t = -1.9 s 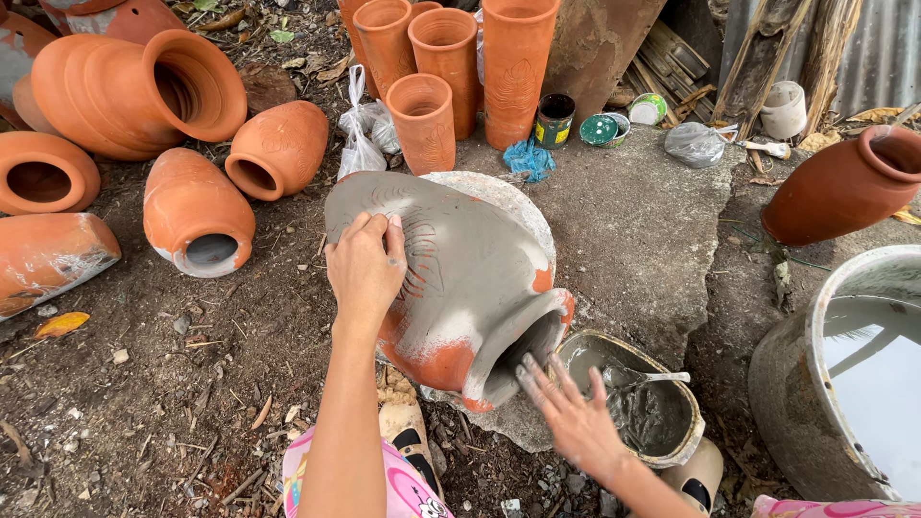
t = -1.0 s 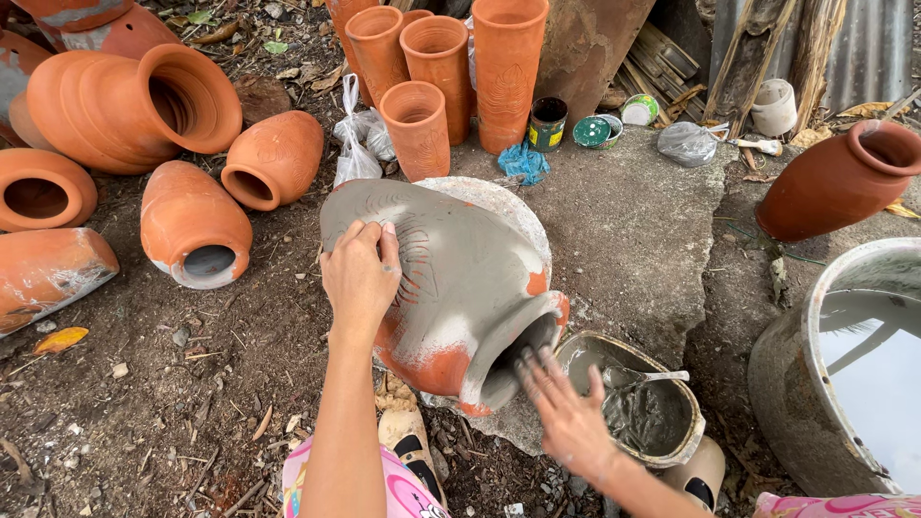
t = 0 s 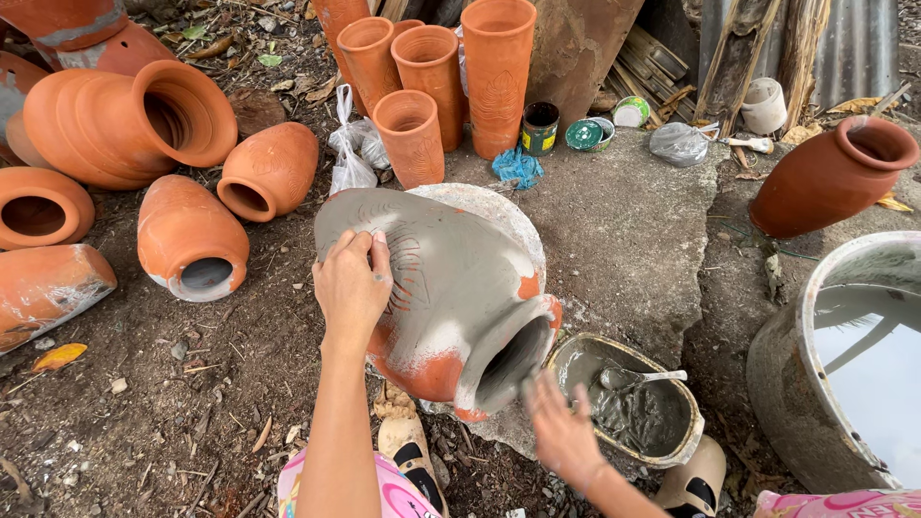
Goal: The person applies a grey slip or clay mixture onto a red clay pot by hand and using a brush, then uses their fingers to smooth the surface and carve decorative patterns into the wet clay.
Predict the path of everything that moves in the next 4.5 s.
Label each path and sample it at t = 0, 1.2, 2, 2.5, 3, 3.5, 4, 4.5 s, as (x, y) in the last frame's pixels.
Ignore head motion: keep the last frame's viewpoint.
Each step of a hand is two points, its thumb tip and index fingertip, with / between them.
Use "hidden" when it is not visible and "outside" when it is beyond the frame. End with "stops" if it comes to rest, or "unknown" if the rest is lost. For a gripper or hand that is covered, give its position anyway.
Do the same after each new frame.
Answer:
large carved terracotta vase partly coated in grey slip: (439, 296) (457, 318) (469, 284) (432, 292) stops
left hand: (378, 238)/(376, 256) (369, 249)/(370, 244) (388, 234)/(393, 219) (348, 255)/(350, 239) stops

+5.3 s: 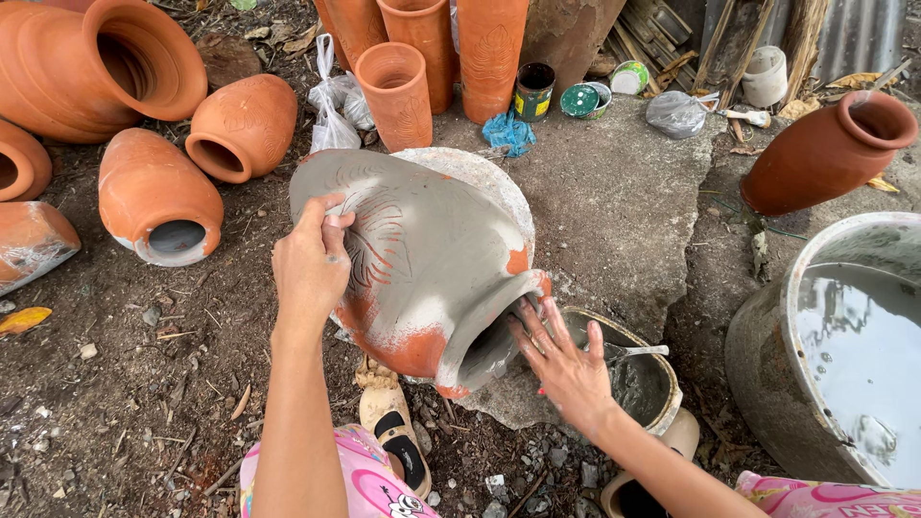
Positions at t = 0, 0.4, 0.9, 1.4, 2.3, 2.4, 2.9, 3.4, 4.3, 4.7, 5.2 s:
right hand: (551, 382)/(507, 327) (527, 430)/(487, 364) (519, 425)/(526, 348) (475, 448)/(482, 389) (463, 442)/(501, 382) (454, 451)/(489, 388) (447, 477)/(490, 395) (472, 444)/(472, 416) (504, 426)/(493, 373) (528, 424)/(487, 358) (573, 332)/(529, 314)

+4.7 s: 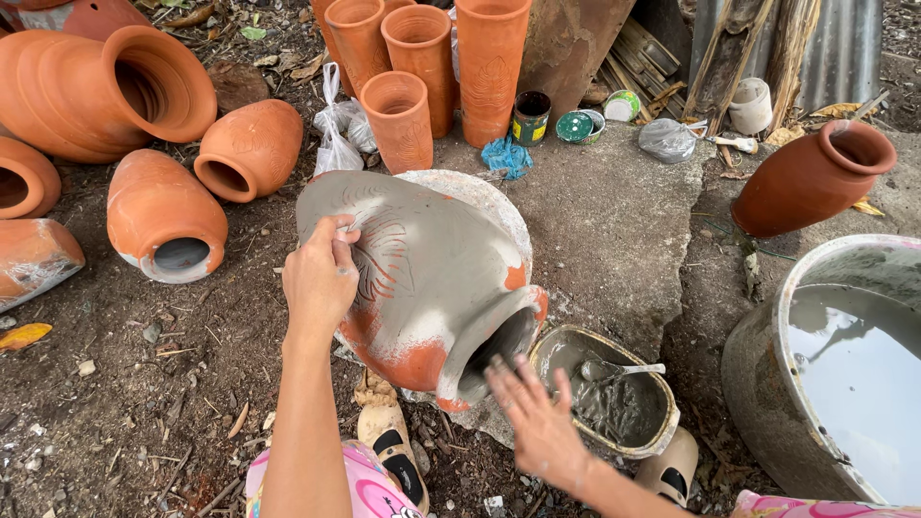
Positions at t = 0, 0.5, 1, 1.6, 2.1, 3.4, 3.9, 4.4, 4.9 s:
large carved terracotta vase partly coated in grey slip: (423, 283) (420, 283) (417, 290) (415, 287) (414, 290) (419, 291) (430, 295) (452, 302) (461, 304)
left hand: (339, 239)/(347, 221) (337, 239)/(346, 221) (340, 242)/(347, 225) (349, 238)/(351, 223) (352, 239)/(351, 222) (350, 244)/(352, 221) (348, 246)/(357, 222) (351, 252)/(362, 232) (360, 255)/(371, 230)
right hand: (528, 434)/(487, 368) (570, 343)/(527, 325) (540, 392)/(491, 361) (545, 387)/(498, 359) (596, 346)/(538, 331) (558, 345)/(530, 324) (648, 329)/(637, 319) unknown

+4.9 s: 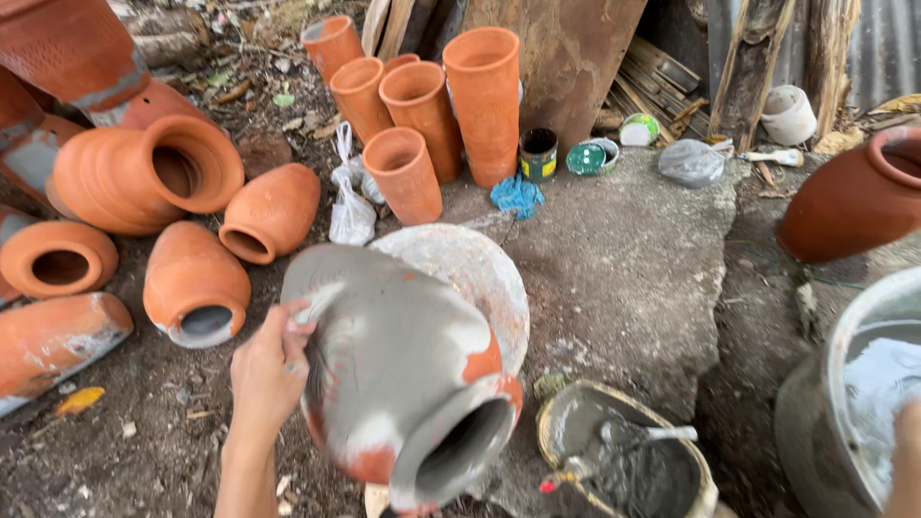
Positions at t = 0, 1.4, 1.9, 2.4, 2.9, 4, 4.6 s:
large carved terracotta vase partly coated in grey slip: (400, 371) (370, 377) (374, 374) (378, 381) (375, 379) (363, 374) (363, 366)
left hand: (288, 331)/(300, 304) (293, 339)/(308, 312) (299, 341)/(313, 314) (299, 342)/(315, 318) (296, 340)/(310, 315) (291, 339)/(302, 310) (295, 336)/(304, 304)
right hand: (899, 366)/(900, 361) (513, 395)/(471, 403) (422, 494)/(404, 465) (517, 396)/(451, 387) (534, 400)/(477, 394) outside outside/(368, 482)

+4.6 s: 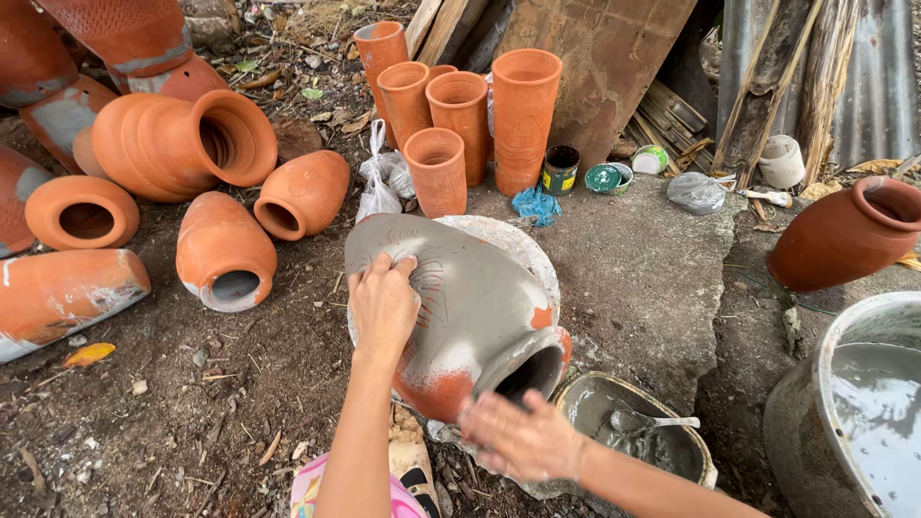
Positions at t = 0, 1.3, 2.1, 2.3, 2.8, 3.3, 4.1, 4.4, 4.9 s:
left hand: (400, 285)/(410, 259) (399, 284)/(410, 261) (401, 286)/(411, 260) (400, 285)/(410, 261) (399, 284)/(408, 260) (401, 286)/(409, 262) (404, 288)/(410, 272) (402, 291)/(407, 270) (375, 282)/(388, 243)
right hand: (478, 459)/(463, 414) (487, 458)/(477, 412) (470, 474)/(494, 416) (468, 480)/(490, 413) (560, 392)/(525, 371) (587, 390)/(538, 367) (598, 427)/(541, 413) (622, 367)/(567, 369) (611, 422)/(592, 402)

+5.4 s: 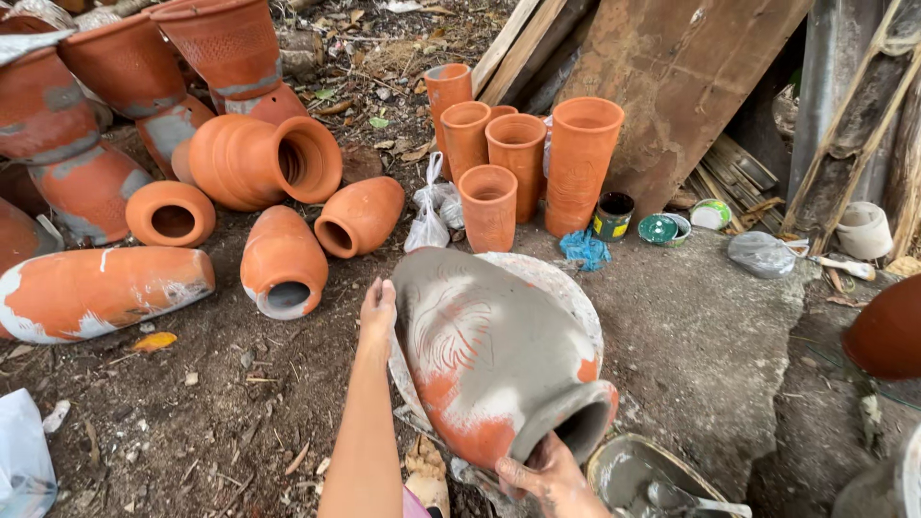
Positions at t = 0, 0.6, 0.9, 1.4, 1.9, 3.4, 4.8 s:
large carved terracotta vase partly coated in grey slip: (494, 363) (499, 361) (518, 354) (528, 354) (532, 346) (523, 322) (528, 315)
clay-covered paintbrush with red-tipped handle: (611, 516) (611, 516) (611, 516) (611, 516) (611, 516) (611, 516) (778, 394)
left hand: (387, 283)/(382, 278) (391, 273)/(401, 278) (401, 264)/(406, 269) (400, 269)/(396, 279) (381, 290)/(385, 312) (388, 311)/(404, 285) (419, 319)/(415, 307)
right hand: (504, 464)/(515, 431) (540, 415)/(553, 395) (575, 403)/(584, 389) (625, 380)/(615, 375) (654, 371)/(642, 354) (732, 450)/(735, 443) (837, 404)/(827, 411)

